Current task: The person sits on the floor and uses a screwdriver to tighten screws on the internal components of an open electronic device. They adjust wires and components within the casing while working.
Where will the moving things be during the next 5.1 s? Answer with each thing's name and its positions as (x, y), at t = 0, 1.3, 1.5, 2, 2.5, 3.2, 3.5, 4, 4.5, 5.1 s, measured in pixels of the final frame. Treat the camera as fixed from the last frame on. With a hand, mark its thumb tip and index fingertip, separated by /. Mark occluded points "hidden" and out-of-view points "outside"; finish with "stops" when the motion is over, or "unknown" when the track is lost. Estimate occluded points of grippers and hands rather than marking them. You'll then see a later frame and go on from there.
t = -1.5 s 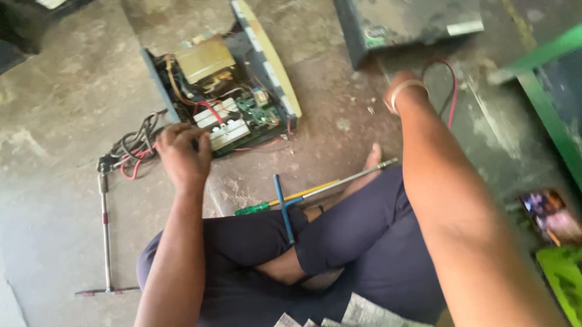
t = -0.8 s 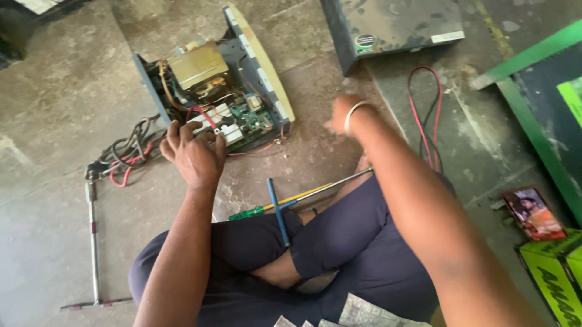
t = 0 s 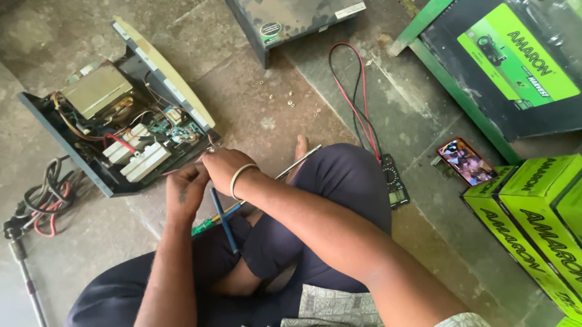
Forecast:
left hand: (207, 169)/(210, 169) (181, 192)/(175, 188) (184, 191)/(176, 192) (207, 205)/(174, 162) (235, 225)/(222, 190) (151, 190)/(187, 178) (166, 187)/(205, 179) (174, 185)/(204, 181) (226, 216)/(201, 196) (181, 199)/(205, 185)
right hand: (217, 171)/(213, 165) (303, 98)/(306, 95) (272, 104)/(275, 102) (166, 197)/(189, 179) (173, 218)/(196, 208) (167, 192)/(188, 196) (182, 198)/(195, 192) (185, 197)/(195, 194) (170, 196)/(185, 198) (159, 189)/(182, 196)

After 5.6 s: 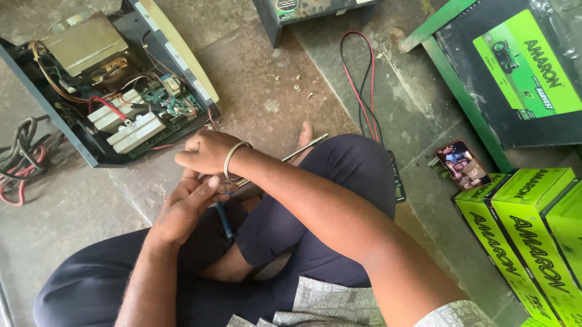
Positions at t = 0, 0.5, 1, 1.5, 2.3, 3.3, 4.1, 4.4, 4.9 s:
left hand: (216, 180)/(222, 163) (221, 190)/(197, 165) (227, 189)/(193, 155) (231, 191)/(205, 170) (169, 170)/(140, 152) (157, 130)/(130, 108) (125, 115)/(112, 125) (119, 131)/(98, 150) (112, 135)/(111, 148)
right hand: (179, 157)/(195, 161) (183, 163)/(203, 160) (190, 171)/(206, 167) (187, 174)/(198, 167) (209, 176)/(213, 168) (216, 192)/(208, 187) (213, 199)/(208, 196) (210, 200)/(203, 199) (208, 201)/(201, 200)

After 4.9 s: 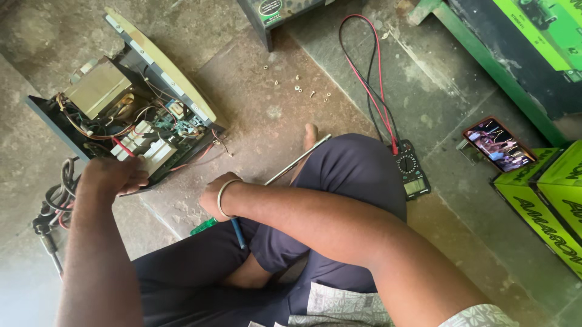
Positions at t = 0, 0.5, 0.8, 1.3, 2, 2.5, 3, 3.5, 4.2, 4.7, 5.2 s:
left hand: (138, 160)/(140, 171) (132, 157)/(135, 169) (132, 157)/(136, 165) (128, 156)/(134, 163) (171, 186)/(181, 191) (182, 181)/(190, 178) (209, 188)/(201, 179) (204, 182)/(185, 162) (210, 159)/(195, 143) stops
right hand: (224, 209)/(220, 208) (222, 210)/(218, 208) (222, 210)/(218, 209) (222, 210)/(217, 209) (179, 188)/(176, 187) (209, 117)/(211, 106) (292, 82)/(294, 73) (215, 153)/(217, 152) (230, 197)/(230, 197) stops

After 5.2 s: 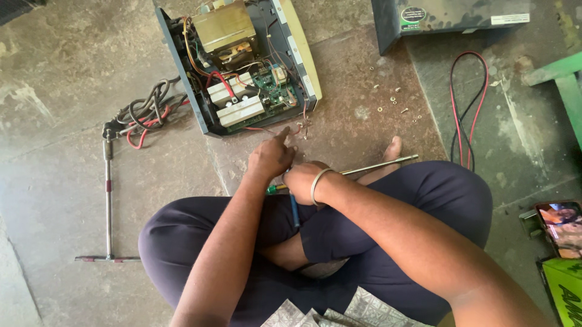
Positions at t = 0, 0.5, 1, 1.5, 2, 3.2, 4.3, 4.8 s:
screwdriver with green handle and yellow shaft: (281, 187) (295, 186) (291, 179) (292, 162) (302, 157) (190, 80) (134, 131) (140, 129)
T-wrench with blue handle: (344, 173) (346, 162) (364, 143) (488, 85) (460, 101) (464, 108) stops
left hand: (294, 149)/(286, 126) (276, 189)/(273, 179) (260, 183)/(257, 174) (260, 173)/(259, 163) (261, 177)/(268, 161) (224, 121)/(220, 110) (237, 116)/(229, 109) (236, 116)/(227, 106)
right hand: (297, 191)/(296, 188) (300, 161)/(297, 159) (308, 139)/(295, 125) (483, 55)/(504, 19) (461, 78)/(475, 70) (184, 93)/(159, 39) (196, 110)/(155, 79) (186, 112)/(165, 75)

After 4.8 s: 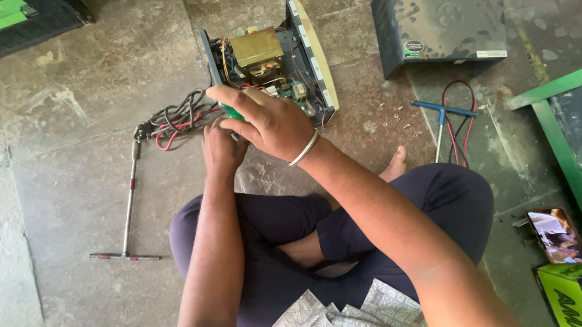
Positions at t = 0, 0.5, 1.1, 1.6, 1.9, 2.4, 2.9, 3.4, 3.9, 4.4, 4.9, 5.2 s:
screwdriver with green handle and yellow shaft: (235, 114) (233, 135) (218, 109) (233, 122) (220, 124) (227, 120) (216, 123) (221, 122) (218, 120) (219, 122) stops
left hand: (247, 135)/(239, 126) (246, 136)/(241, 133) (209, 120)/(200, 103) (228, 127)/(228, 116) (234, 127)/(226, 130) (240, 129)/(232, 124) (233, 132)/(225, 131) (238, 138)/(230, 132) (243, 141)/(234, 134) (237, 140)/(229, 138) (235, 136)/(231, 141) (234, 143)/(226, 142)
right hand: (223, 121)/(214, 89) (226, 101)/(234, 119) (204, 105)/(199, 91) (215, 122)/(208, 104) (217, 129)/(222, 120) (223, 125)/(225, 111) (219, 131)/(219, 115) (222, 130)/(220, 110) (220, 132)/(217, 107) (220, 128)/(216, 106) (218, 129)/(213, 106) (219, 129)/(218, 112)

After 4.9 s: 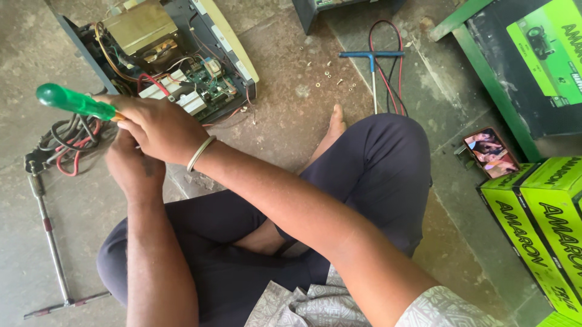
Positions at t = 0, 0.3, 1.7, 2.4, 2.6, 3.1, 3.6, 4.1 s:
screwdriver with green handle and yellow shaft: (115, 114) (121, 117) (272, 108) (256, 45) (237, 58) (232, 63) (235, 64) (239, 61)
left hand: (150, 125)/(148, 131) (156, 133)/(147, 134) (182, 137)/(175, 139) (196, 116)/(208, 124) (194, 115)/(207, 117) (200, 113)/(209, 109) (206, 111)/(211, 112) (207, 115)/(214, 113)
right hand: (118, 123)/(99, 96) (121, 123)/(113, 102) (266, 120)/(263, 113) (248, 60)/(250, 57) (230, 66)/(232, 62) (225, 71)/(228, 68) (226, 71)/(230, 67) (231, 68)/(233, 67)

